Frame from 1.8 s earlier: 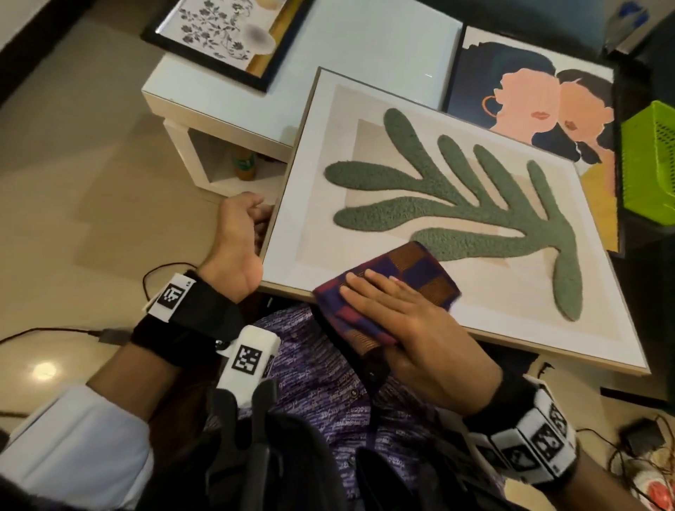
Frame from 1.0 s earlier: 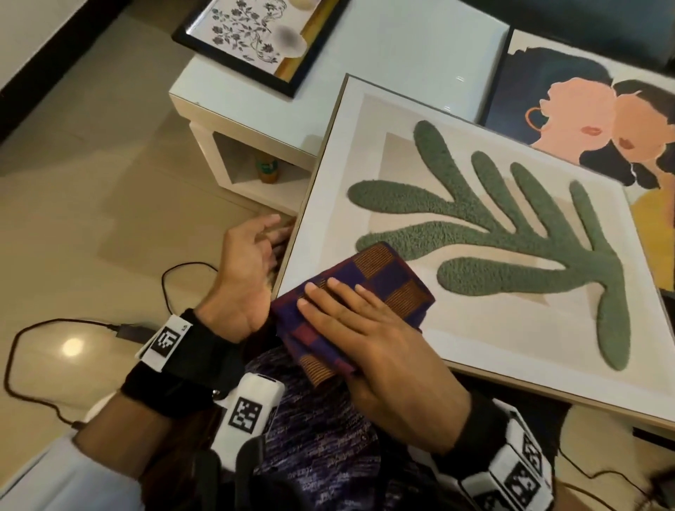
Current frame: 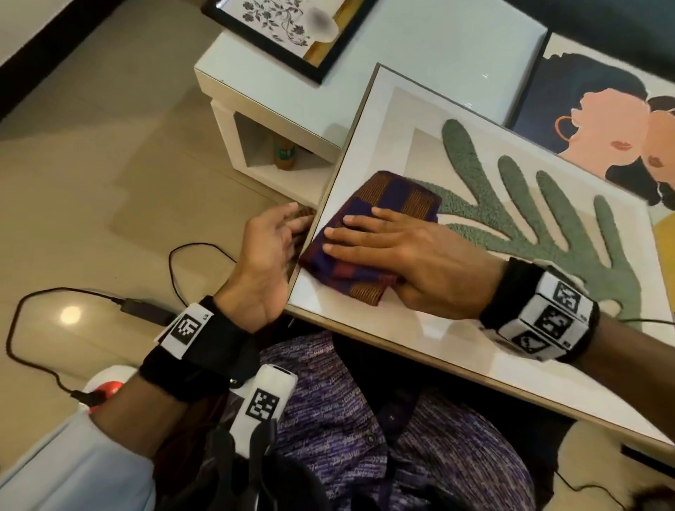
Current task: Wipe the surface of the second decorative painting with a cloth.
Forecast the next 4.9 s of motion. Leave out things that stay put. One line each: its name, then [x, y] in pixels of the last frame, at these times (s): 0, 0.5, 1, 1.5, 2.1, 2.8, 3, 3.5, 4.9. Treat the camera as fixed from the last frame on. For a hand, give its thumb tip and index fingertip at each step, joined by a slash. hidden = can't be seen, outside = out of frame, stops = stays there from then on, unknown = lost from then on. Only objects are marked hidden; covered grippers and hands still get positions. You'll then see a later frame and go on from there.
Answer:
purple and brown checked cloth: [369, 235] [355, 252] [383, 268] [404, 224] [419, 211] [468, 219] [494, 227] [489, 227] [393, 195]
framed green leaf painting: [504, 244] [502, 239] [509, 238] [507, 239] [505, 238] [506, 236] [503, 234] [501, 232] [483, 234]
left hand: [295, 206]/[330, 223] [292, 210]/[328, 224] [319, 218]/[350, 240] [319, 219]/[342, 229] [321, 229]/[338, 226] [328, 224]/[330, 184] [326, 228]/[330, 185] [326, 231]/[333, 193] [318, 213]/[343, 197]
right hand: [380, 270]/[326, 244] [376, 286]/[316, 262] [396, 306]/[342, 276] [404, 263]/[359, 237] [402, 232]/[371, 218] [432, 239]/[410, 222] [456, 233]/[432, 217] [457, 238]/[430, 224] [384, 238]/[352, 220]

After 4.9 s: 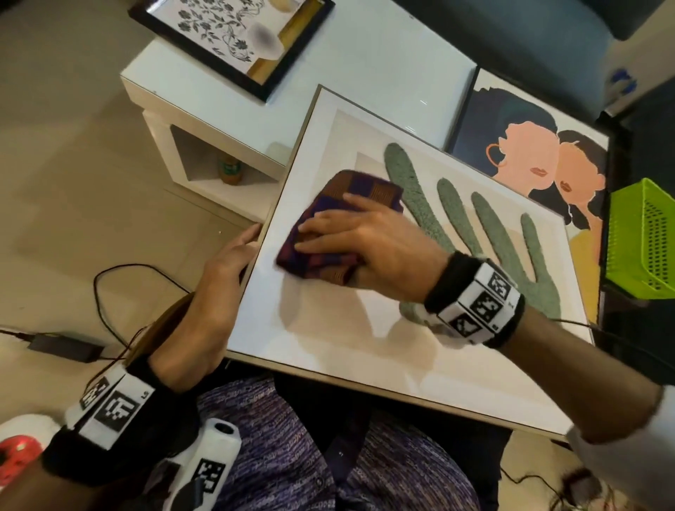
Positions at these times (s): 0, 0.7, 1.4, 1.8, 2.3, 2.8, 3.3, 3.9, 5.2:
purple and brown checked cloth: [337, 227] [318, 210] [348, 199] [340, 195] [338, 154] [316, 187] [321, 193] [403, 194] [408, 228]
framed green leaf painting: [424, 266] [431, 264] [442, 267] [442, 262] [440, 258] [438, 256] [427, 260] [423, 256] [429, 259]
left hand: [261, 245]/[287, 228] [259, 243]/[283, 224] [257, 265]/[263, 219] [255, 269]/[267, 225] [259, 267]/[261, 226] [256, 266]/[262, 225] [256, 256]/[261, 213] [244, 229]/[255, 235] [250, 242]/[266, 233]
right hand: [330, 270]/[297, 251] [325, 245]/[287, 242] [359, 230]/[305, 219] [336, 228]/[299, 213] [331, 190]/[296, 181] [322, 222]/[285, 213] [328, 232]/[280, 211] [383, 219]/[355, 197] [375, 233]/[358, 220]

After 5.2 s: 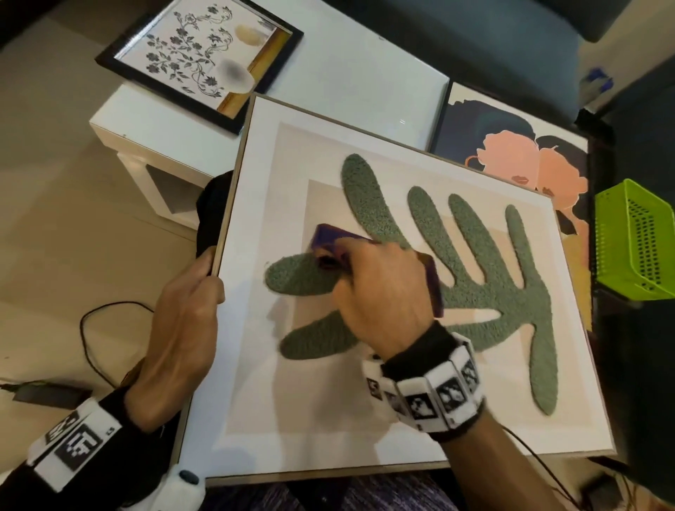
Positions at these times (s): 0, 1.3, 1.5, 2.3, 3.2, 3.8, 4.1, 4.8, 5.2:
purple and brown checked cloth: [378, 263] [346, 154] [333, 189] [298, 184] [274, 123] [264, 125] [261, 110] [279, 169] [349, 144]
framed green leaf painting: [403, 292] [384, 287] [383, 287] [380, 289] [380, 288] [381, 288] [385, 290] stops
left hand: [214, 291]/[235, 277] [204, 293]/[241, 258] [201, 291]/[237, 254] [201, 286]/[232, 247] [204, 287]/[234, 251] [203, 286]/[232, 247] [205, 288]/[237, 252] stops
right hand: [344, 272]/[327, 257] [367, 188]/[322, 186] [365, 220]/[314, 219] [328, 214]/[269, 212] [310, 153]/[248, 139] [305, 152]/[245, 146] [291, 136]/[244, 122] [318, 205]/[260, 196] [374, 179]/[321, 172]

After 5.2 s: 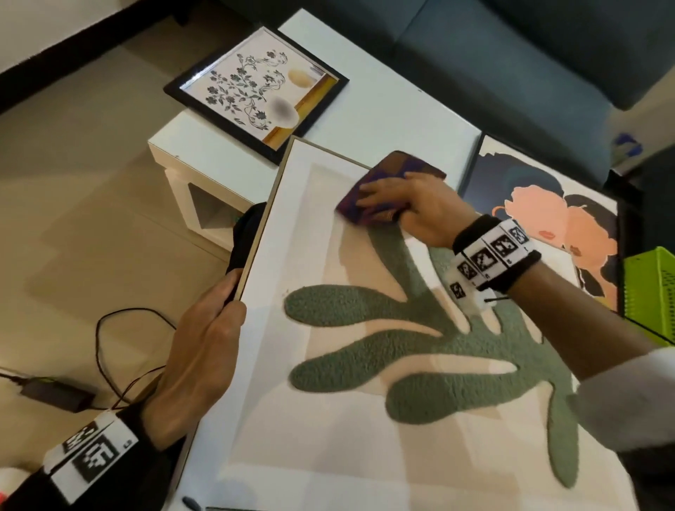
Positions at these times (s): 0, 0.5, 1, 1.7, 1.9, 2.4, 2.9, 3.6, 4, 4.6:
purple and brown checked cloth: [389, 189] [380, 204] [353, 192] [308, 156] [303, 165] [419, 200] [433, 213] [405, 191] [432, 202] [447, 242]
left hand: [236, 309]/[273, 278] [237, 315]/[275, 284] [237, 314]/[274, 286] [241, 308]/[278, 278] [240, 308]/[277, 285] [246, 307]/[280, 280] [243, 313]/[281, 285] [241, 317]/[279, 296] [240, 317]/[278, 294] [244, 311]/[284, 282]
right hand: [410, 225]/[358, 212] [404, 238]/[355, 222] [379, 225]/[330, 210] [327, 184]/[287, 167] [309, 194]/[276, 181] [433, 216]/[402, 195] [436, 229]/[408, 208] [408, 202]/[398, 195] [456, 229]/[411, 217] [470, 272]/[429, 270]

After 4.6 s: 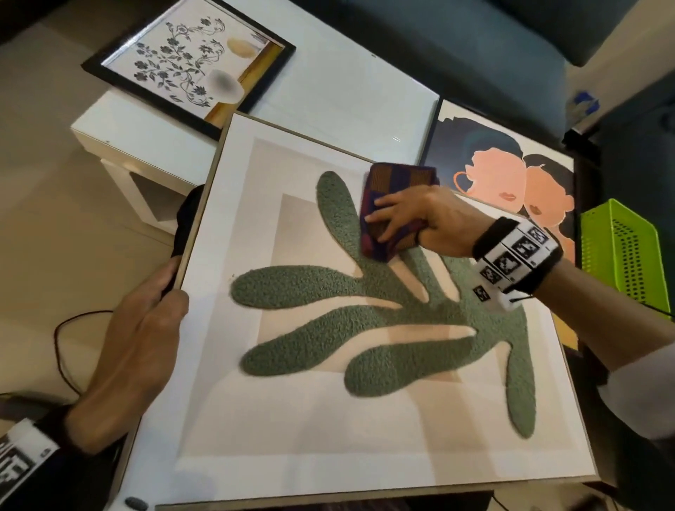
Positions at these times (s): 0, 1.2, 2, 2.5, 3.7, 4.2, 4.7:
purple and brown checked cloth: [398, 209] [423, 240] [447, 263] [437, 242] [409, 194] [389, 187] [362, 169]
left hand: [179, 299]/[221, 265] [181, 299]/[218, 277] [179, 297]/[213, 276] [183, 297]/[214, 277] [180, 296]/[213, 270] [175, 296]/[213, 267] [175, 294]/[212, 256]
right hand: [423, 237]/[382, 239] [438, 286]/[429, 289] [453, 306]/[453, 308] [442, 280]/[434, 284] [430, 217]/[394, 216] [404, 202]/[370, 193] [382, 182]/[346, 161]

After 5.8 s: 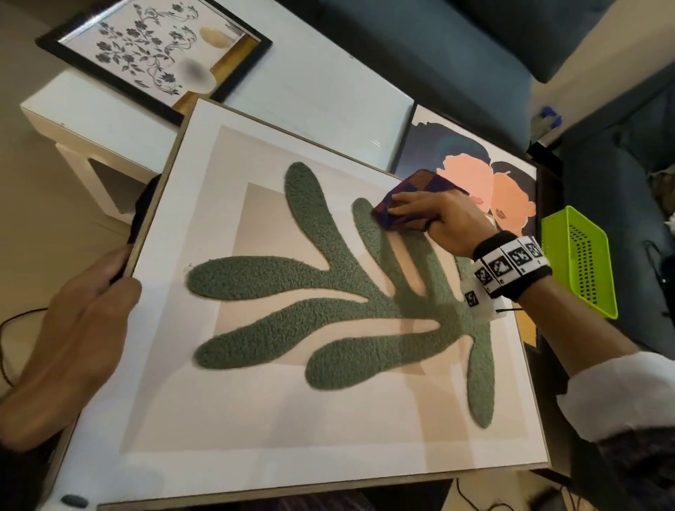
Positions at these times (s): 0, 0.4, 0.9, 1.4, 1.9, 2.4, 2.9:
purple and brown checked cloth: [417, 200] [420, 184] [434, 232] [440, 246] [451, 270] [427, 232] [411, 181]
left hand: [126, 291]/[156, 252] [124, 291]/[153, 262] [129, 284]/[143, 251] [125, 284]/[140, 253] [127, 288]/[143, 250] [125, 289]/[147, 248] [132, 288]/[162, 257]
right hand: [435, 225]/[393, 212] [432, 209]/[396, 197] [444, 276]/[432, 282] [445, 295]/[437, 297] [454, 316]/[450, 316] [429, 272]/[417, 270] [413, 201]/[386, 195]

